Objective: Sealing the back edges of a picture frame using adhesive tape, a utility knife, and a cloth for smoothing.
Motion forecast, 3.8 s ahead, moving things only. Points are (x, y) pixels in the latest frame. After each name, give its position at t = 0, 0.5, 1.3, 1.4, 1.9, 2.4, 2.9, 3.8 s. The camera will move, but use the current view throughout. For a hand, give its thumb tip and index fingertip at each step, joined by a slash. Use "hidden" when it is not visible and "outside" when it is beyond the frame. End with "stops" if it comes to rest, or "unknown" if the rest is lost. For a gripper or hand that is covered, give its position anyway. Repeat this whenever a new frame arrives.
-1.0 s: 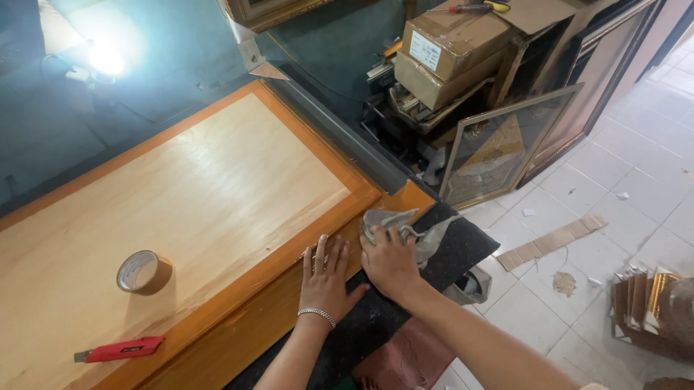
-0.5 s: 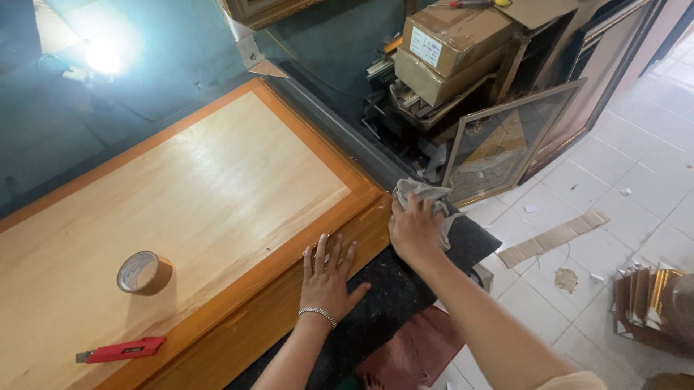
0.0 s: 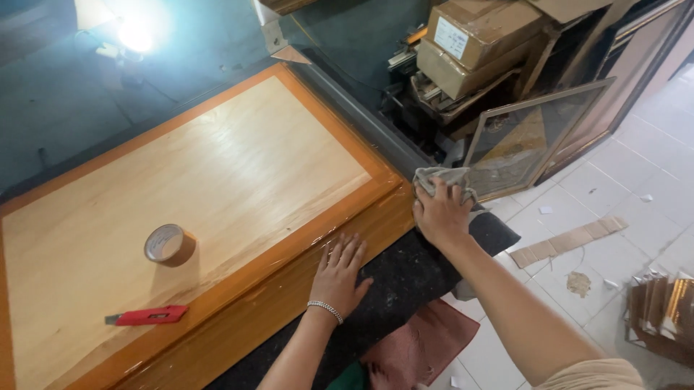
gray cloth: (445, 184) (317, 291) (285, 320) (291, 304) (261, 333) outside outside (197, 372)
left hand: (371, 283)/(365, 243) (277, 346)/(257, 306) (261, 364)/(224, 325) (262, 364)/(226, 328) outside outside outside outside
right hand: (419, 202)/(419, 191) (263, 329)/(260, 307) (229, 351)/(224, 330) (247, 338)/(244, 319) (214, 372)/(205, 356) outside outside (209, 321)/(216, 323)

